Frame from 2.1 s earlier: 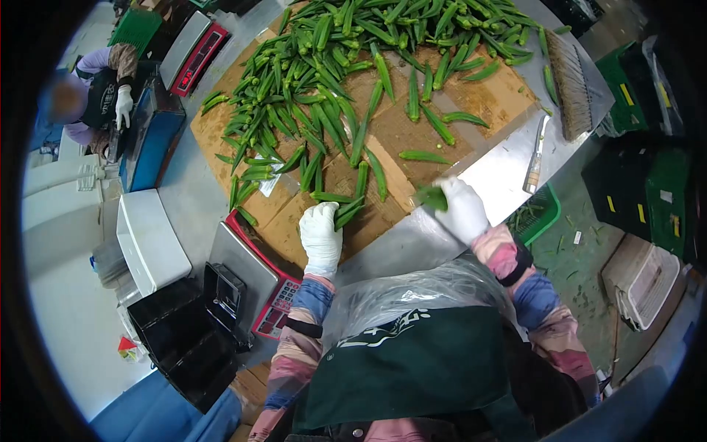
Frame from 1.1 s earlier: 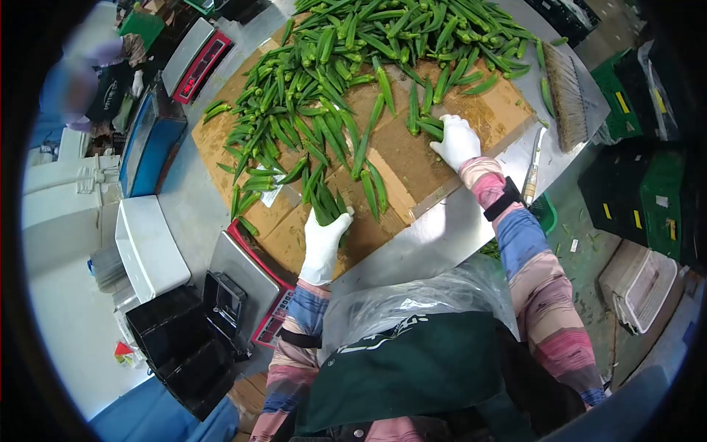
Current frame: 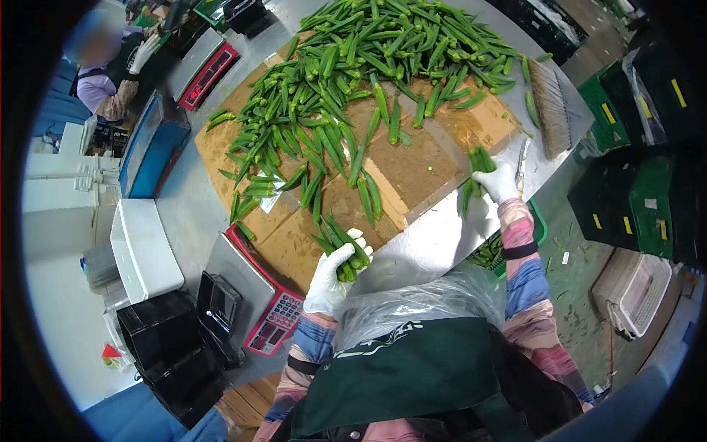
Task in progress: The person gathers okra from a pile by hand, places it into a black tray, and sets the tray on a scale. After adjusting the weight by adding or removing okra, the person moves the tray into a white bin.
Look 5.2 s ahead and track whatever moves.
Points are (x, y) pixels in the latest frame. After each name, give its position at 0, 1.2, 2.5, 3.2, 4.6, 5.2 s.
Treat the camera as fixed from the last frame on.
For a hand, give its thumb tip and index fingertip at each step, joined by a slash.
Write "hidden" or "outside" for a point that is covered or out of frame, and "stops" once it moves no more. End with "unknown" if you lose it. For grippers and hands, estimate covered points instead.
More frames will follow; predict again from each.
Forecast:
black plastic tray: (219, 304) (219, 304) (219, 304) (206, 278) (192, 224) (192, 224)
bunch of okra: (344, 249) (308, 274) (207, 307) (199, 278) (187, 225) (187, 225)
bunch of okra: (478, 171) (348, 260) (222, 314) (211, 289) hidden hidden
left hand: (349, 248)/(356, 234) (302, 292)/(299, 274) (195, 352)/(200, 343) (200, 308)/(203, 304) (229, 350)/(230, 349) (211, 349)/(207, 349)
right hand: (475, 174)/(480, 164) (318, 291)/(315, 273) (345, 277)/(344, 276) (354, 264)/(351, 263) (354, 269)/(352, 267) (443, 216)/(443, 211)

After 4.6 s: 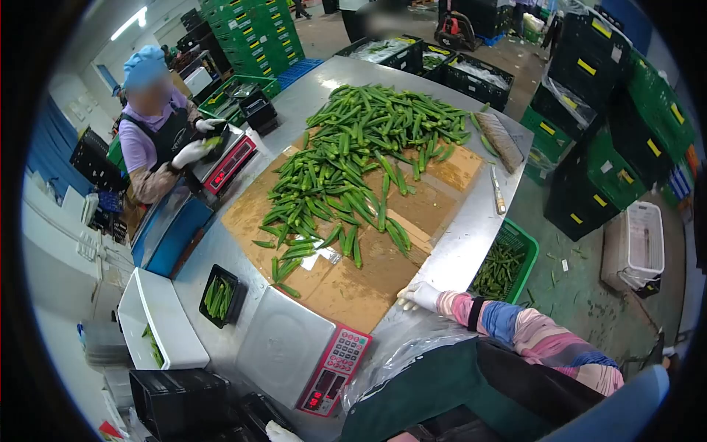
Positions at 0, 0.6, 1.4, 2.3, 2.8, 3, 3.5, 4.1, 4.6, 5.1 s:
knife with wooden handle: (497, 191) (497, 191) (480, 236) (487, 217) (470, 209) (483, 200) stops
heap of okra: hidden hidden hidden hidden hidden hidden (361, 139) (347, 157) (372, 189) (380, 208)
left hand: (274, 422)/(273, 424) (262, 406)/(255, 410) (278, 374)/(261, 368) (325, 275)/(317, 261) (340, 252)/(335, 237) (338, 237)/(332, 221) (324, 195)/(317, 189) (339, 148)/(322, 146) (385, 226)/(373, 207) (363, 216)/(347, 205)
right hand: (400, 295)/(396, 297) (455, 234)/(453, 233) (504, 247)/(498, 237) (510, 216)/(503, 201) (483, 209)/(480, 199) (503, 202)/(497, 188) (490, 210)/(490, 200) (348, 139)/(351, 120) (398, 218)/(374, 204) (374, 182)/(366, 161)

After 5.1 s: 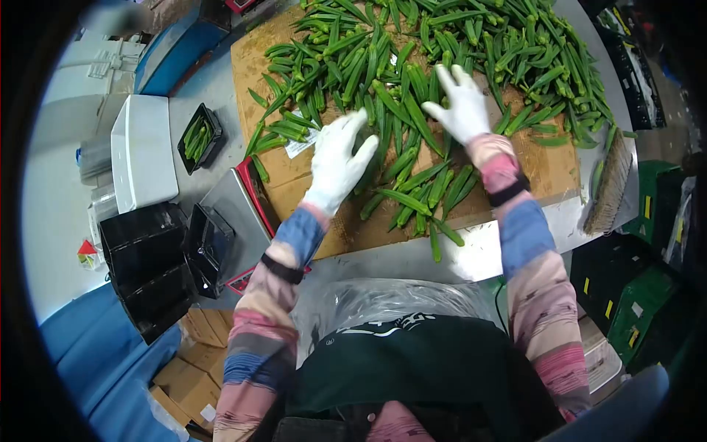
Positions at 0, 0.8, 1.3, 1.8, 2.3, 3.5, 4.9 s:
heap of okra: (411, 149) (412, 192) (405, 188) stops
left hand: (376, 151)/(367, 121) (385, 282)/(389, 254) (340, 281)/(341, 273) (328, 297)/(328, 291) (331, 294)/(332, 288) (341, 285)/(343, 276) (340, 275)/(343, 260)
right hand: (430, 107)/(440, 70) (435, 269)/(434, 248) (419, 227)/(418, 219) (354, 213)/(348, 207) (469, 253)/(471, 237) (445, 282)/(451, 267) (390, 297)/(391, 284)

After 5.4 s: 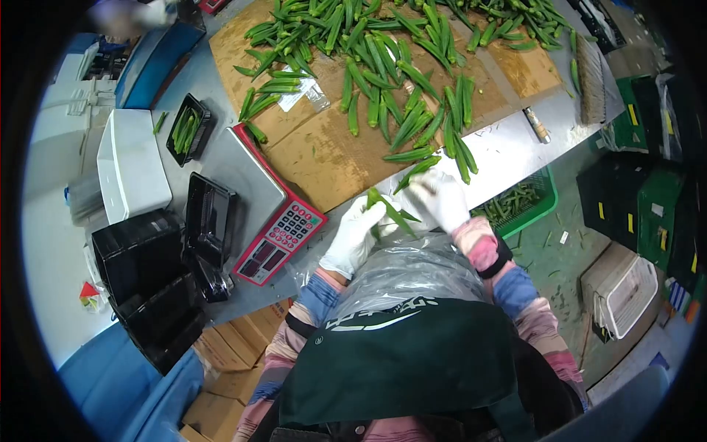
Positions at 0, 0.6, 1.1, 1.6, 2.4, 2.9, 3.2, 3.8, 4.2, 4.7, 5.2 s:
bunch of okra: (387, 212) (391, 210) (409, 193) (373, 175) (412, 131) (392, 143) (381, 149) (334, 168) (200, 203) (208, 220) (208, 220)
bunch of okra: hidden hidden (496, 147) (504, 128) (436, 136) (482, 96) (464, 78) (361, 154) (221, 181) (225, 225) (225, 225)
left hand: (381, 206)/(388, 199) (394, 216)/(395, 200) (409, 202)/(410, 184) (397, 170)/(392, 152) (412, 128)/(408, 109) (417, 140)/(405, 125) (402, 141)/(397, 129) (294, 157)/(314, 139) (162, 218)/(171, 194) (158, 282)/(166, 263) (192, 274)/(184, 269)
right hand: (409, 194)/(410, 185) (488, 193)/(494, 179) (486, 149)/(490, 142) (496, 119)/(494, 112) (450, 143)/(456, 122) (474, 103)/(486, 89) (458, 88)/(471, 76) (333, 163)/(329, 145) (191, 209)/(202, 196) (340, 187)/(338, 189) (374, 198)/(374, 206)

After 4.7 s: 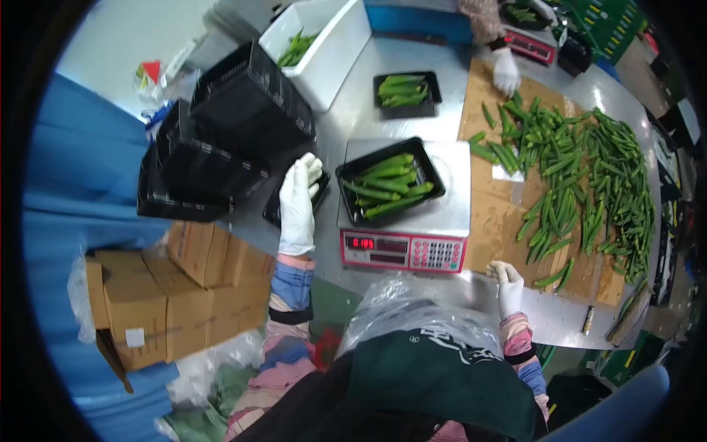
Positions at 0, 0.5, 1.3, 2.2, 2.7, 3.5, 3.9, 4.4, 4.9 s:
black plastic tray: (390, 181) (390, 181) (432, 187) (417, 140) (406, 84) stops
black plastic tray: (289, 199) (289, 199) (289, 199) (289, 199) (289, 199) (301, 190) (398, 185) (397, 191) (397, 191)
bunch of okra: (386, 177) (386, 177) (432, 182) (416, 138) (405, 82) stops
bunch of okra: (394, 197) (394, 197) (435, 204) (413, 150) (405, 86) hidden hidden hidden hidden
left hand: (298, 164)/(313, 158) (325, 197)/(315, 181) (407, 204)/(393, 170) (374, 136)/(381, 131) (364, 101)/(354, 93) (297, 197)/(297, 201) (397, 214)/(396, 209) (566, 214)/(570, 192) (558, 228)/(573, 202)
right hand: (497, 264)/(490, 263) (487, 286)/(480, 290) (540, 276)/(540, 284) (509, 283)/(511, 275) (508, 284)/(510, 280) (507, 283)/(509, 280) (503, 283)/(504, 281) (581, 239)/(591, 230) (566, 227)/(580, 205)

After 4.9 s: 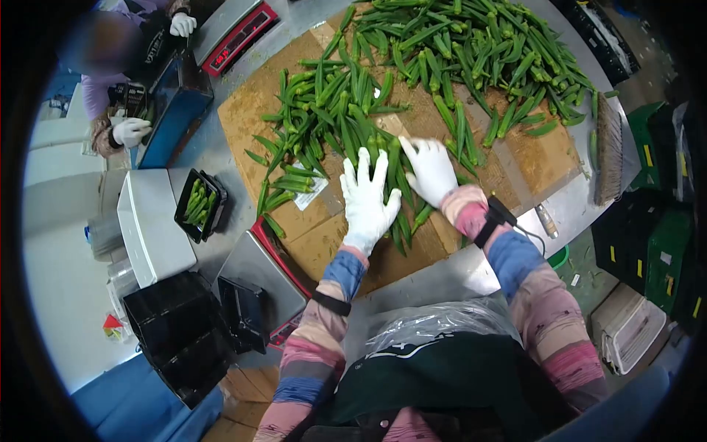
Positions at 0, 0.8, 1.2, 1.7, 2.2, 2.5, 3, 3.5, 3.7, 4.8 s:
heap of okra: (395, 182) (391, 238) (396, 227) stops
bunch of okra: hidden hidden (349, 201) (356, 190) (329, 221) (342, 219) (340, 236) (338, 264) (370, 262) (368, 294)
bunch of okra: hidden hidden (480, 194) (454, 181) (366, 219) (478, 247) (470, 229) (479, 230) (463, 217) (425, 274)
left hand: (396, 194)/(384, 153) (356, 236)/(349, 224) (356, 208)/(351, 198) (362, 195)/(362, 192) (346, 226)/(342, 223) (356, 227)/(348, 223) (359, 248)/(355, 235) (355, 271)/(345, 259) (374, 272)/(363, 262) (385, 301)/(378, 290)
right hand: (411, 175)/(404, 138) (421, 228)/(412, 213) (474, 210)/(480, 199) (449, 190)/(456, 184) (372, 224)/(383, 217) (468, 263)/(471, 262) (463, 241)/(475, 234) (464, 244)/(468, 236) (461, 226)/(473, 213) (423, 289)/(433, 269)

